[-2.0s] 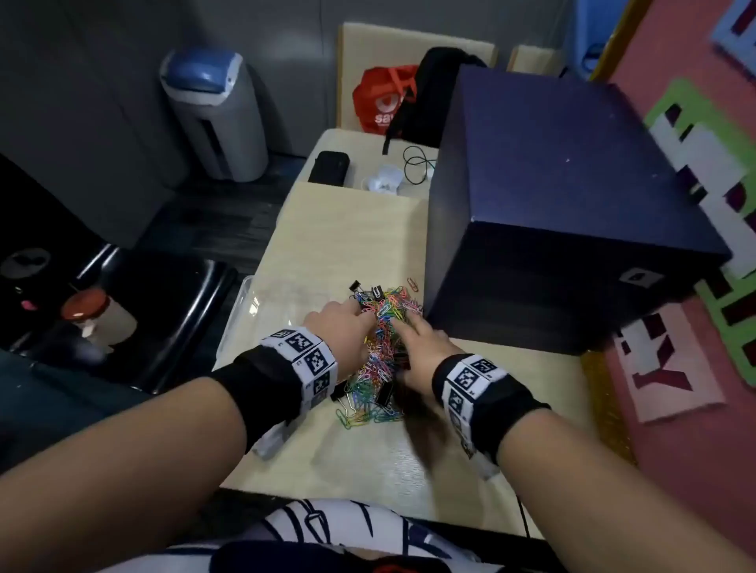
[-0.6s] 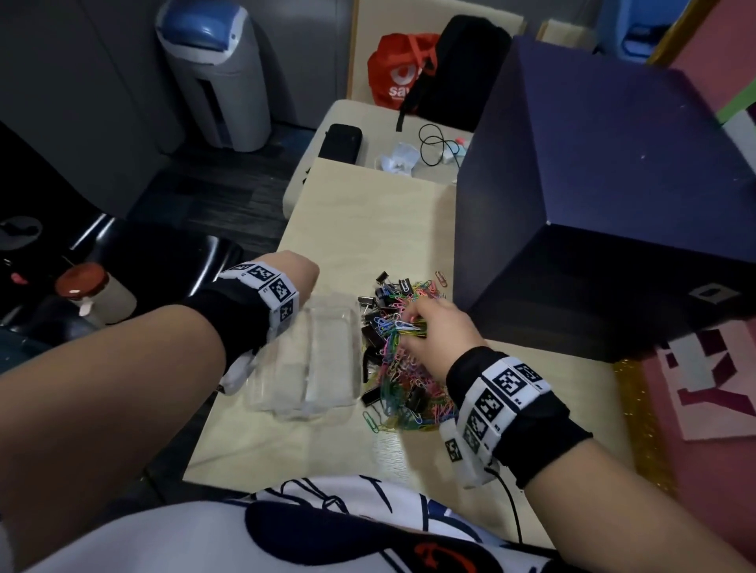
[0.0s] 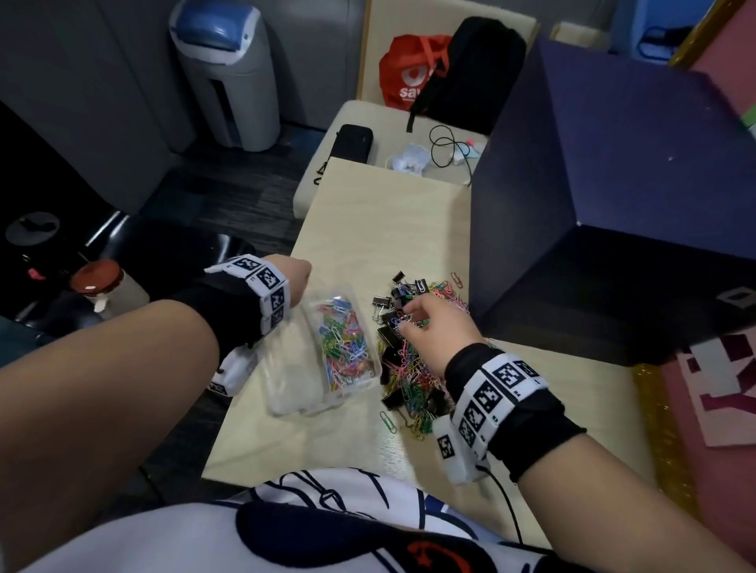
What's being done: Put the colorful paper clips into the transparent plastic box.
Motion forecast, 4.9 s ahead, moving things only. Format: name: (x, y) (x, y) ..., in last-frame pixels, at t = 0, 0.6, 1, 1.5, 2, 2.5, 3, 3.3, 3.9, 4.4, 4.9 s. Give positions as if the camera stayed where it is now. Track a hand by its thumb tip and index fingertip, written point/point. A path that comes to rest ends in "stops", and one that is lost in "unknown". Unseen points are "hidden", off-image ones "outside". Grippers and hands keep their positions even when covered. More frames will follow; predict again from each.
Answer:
transparent plastic box: (319, 352) (323, 324) (343, 306) stops
bunch of colorful paper clips: (416, 360) (424, 359) (424, 359) (450, 366) (419, 336) (408, 362) (423, 367) (436, 370) (474, 384) (405, 308) (418, 370)
left hand: (294, 282)/(295, 282) (264, 284)/(275, 274) (387, 303)/(395, 284) (432, 361)/(440, 352) (406, 289)/(406, 283) (376, 314)/(356, 319) (360, 344)/(360, 343) (421, 357)/(425, 332) (445, 359)/(449, 363) (387, 283)/(381, 274) (403, 320)/(417, 317)
right hand: (402, 319)/(403, 308) (431, 368)/(437, 334) (470, 363)/(465, 345) (490, 382)/(477, 358) (441, 325)/(439, 321) (418, 300)/(414, 287) (438, 382)/(447, 346) (477, 387)/(463, 361) (509, 369)/(504, 359) (396, 312)/(398, 302) (459, 345)/(444, 314)

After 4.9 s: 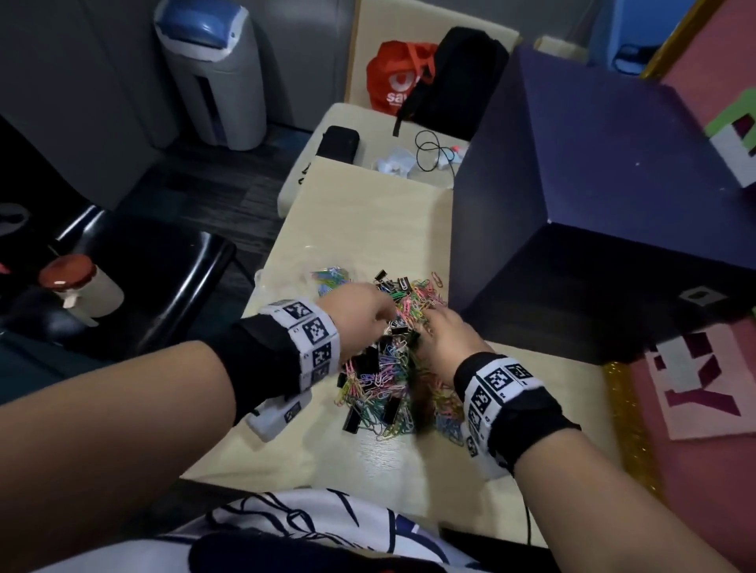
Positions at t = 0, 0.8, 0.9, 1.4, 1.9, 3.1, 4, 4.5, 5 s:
bunch of colorful paper clips: (396, 366) (449, 397) (445, 395) (457, 363) (381, 302) (391, 379) (416, 396) (445, 401) (460, 397)
left hand: (382, 317)/(396, 314) (426, 421)/(429, 377) (422, 403)/(431, 370) (441, 361)/(433, 347) (354, 286)/(336, 280) (337, 346)/(358, 343) (395, 382)/(415, 367) (424, 426)/(429, 377) (416, 382)/(421, 383)
right hand: (438, 343)/(423, 312) (439, 427)/(462, 369) (443, 411)/(452, 377) (484, 362)/(472, 354) (372, 308)/(378, 298) (429, 337)/(422, 297) (434, 381)/(429, 354) (437, 427)/(459, 364) (482, 401)/(472, 386)

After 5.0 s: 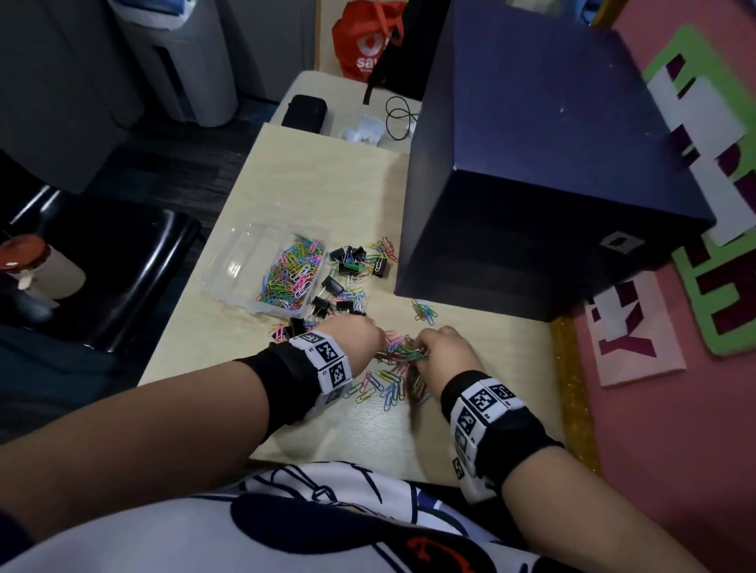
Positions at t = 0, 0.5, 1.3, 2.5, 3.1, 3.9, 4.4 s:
bunch of colorful paper clips: (402, 354) (383, 323) (305, 280) (387, 371) (379, 364) (342, 272) (364, 370)
left hand: (356, 342)/(364, 344) (332, 279)/(326, 274) (247, 299)/(259, 287) (349, 366)/(372, 344) (363, 337)/(371, 336) (292, 259)/(306, 253) (308, 278)/(325, 275)
right hand: (423, 357)/(416, 345) (382, 321)/(388, 314) (296, 272)/(298, 241) (403, 362)/(414, 335) (418, 356)/(406, 344) (327, 267)/(330, 265) (362, 299)/(355, 296)

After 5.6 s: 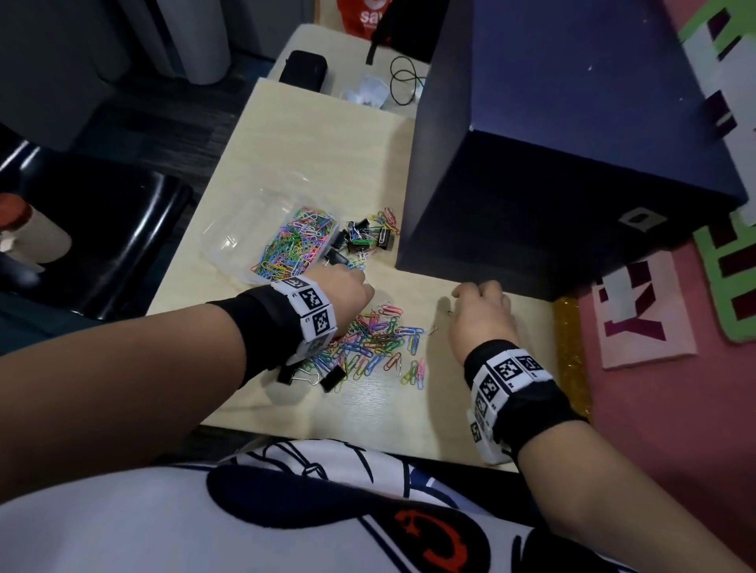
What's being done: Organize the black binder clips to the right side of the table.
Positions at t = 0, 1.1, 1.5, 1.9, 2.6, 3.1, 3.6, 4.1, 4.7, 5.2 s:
bunch of colorful paper clips: (376, 343) (376, 343) (376, 343) (376, 343) (378, 343) (328, 338) (357, 351) stops
black binder clip: hidden (394, 299) (446, 293) stops
black binder clip: (332, 378) (332, 378) (332, 378) (332, 378) (332, 378) (360, 357) (389, 335) (447, 318) (451, 320) (454, 322)
left hand: (340, 316)/(353, 298) (380, 307)/(395, 285) (376, 331)/(399, 307) (381, 339)/(393, 321) (331, 378)/(333, 356) (289, 388)/(298, 347) (293, 380)/(306, 351) (342, 337)/(350, 304) (303, 322)/(302, 308) (267, 317)/(287, 304)
right hand: (469, 312)/(457, 292) (401, 302)/(405, 308) (467, 309)/(473, 307) (472, 332)/(470, 329) (404, 361)/(414, 329) (323, 377)/(339, 342) (383, 336)/(379, 324) (450, 318)/(455, 309) (398, 315)/(396, 302) (375, 304)/(352, 289)

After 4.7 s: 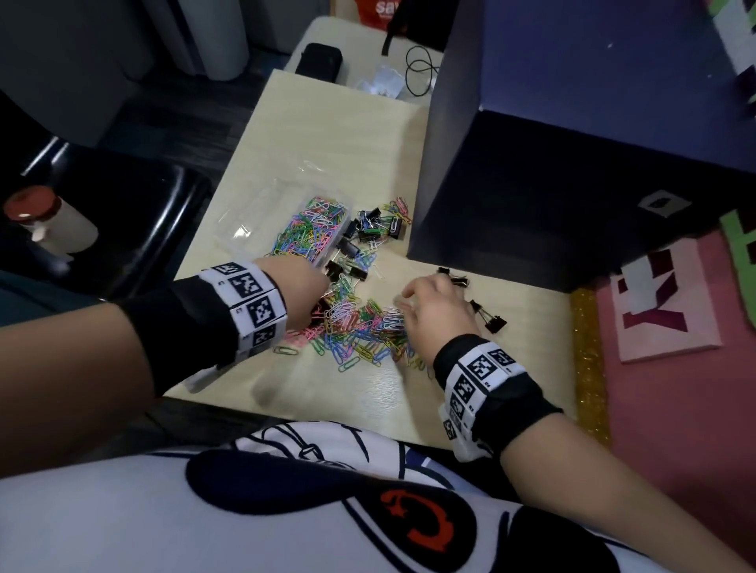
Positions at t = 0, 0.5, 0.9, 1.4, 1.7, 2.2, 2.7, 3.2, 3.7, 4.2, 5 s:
black binder clip: hidden hidden (316, 320) (387, 267) (425, 274) stops
left hand: (313, 309)/(313, 295) (278, 304)/(298, 291) (290, 308)/(305, 295) (384, 268)/(378, 259) (367, 276)/(370, 276) (307, 331)/(312, 299) (308, 328)/(314, 292) (308, 313)/(327, 276) (405, 292)/(418, 245) (304, 338)/(311, 315) (364, 292)/(370, 273)
right hand: (407, 304)/(406, 290) (385, 292)/(362, 277) (390, 297)/(384, 284) (439, 294)/(446, 297) (456, 291)/(460, 284) (360, 315)/(341, 297) (328, 322)/(323, 299) (351, 308)/(355, 287) (448, 288)/(454, 271) (377, 301)/(374, 289) (389, 290)/(393, 298)

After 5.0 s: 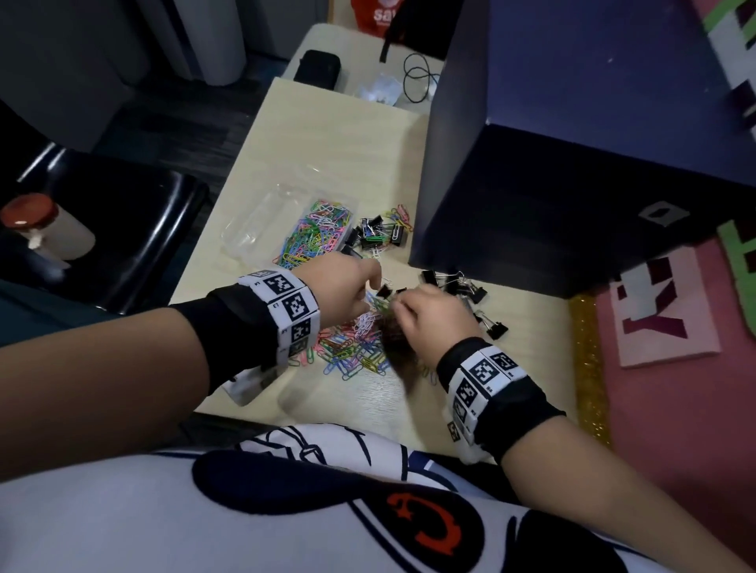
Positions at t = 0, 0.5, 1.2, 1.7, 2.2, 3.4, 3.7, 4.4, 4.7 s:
bunch of colorful paper clips: (354, 343) (354, 343) (343, 338) (337, 341) (364, 345) (335, 355) stops
black binder clip: (385, 292) (401, 295) (399, 275) stops
black binder clip: hidden hidden hidden hidden hidden hidden (315, 342) (342, 319) (432, 278)
left hand: (368, 301)/(374, 281) (349, 321)/(356, 278) (336, 322)/(348, 268) (332, 311)/(347, 285) (337, 323)/(357, 308) (299, 352)/(287, 359) (309, 344)/(303, 336) (338, 327)/(343, 308) (273, 314)/(279, 310)
right hand: (394, 299)/(397, 306) (408, 288)/(402, 278) (377, 313)/(359, 282) (381, 336)/(357, 303) (422, 343)/(394, 308) (398, 324)/(374, 305) (343, 323)/(334, 313) (350, 310)/(357, 321) (426, 277)/(439, 272)

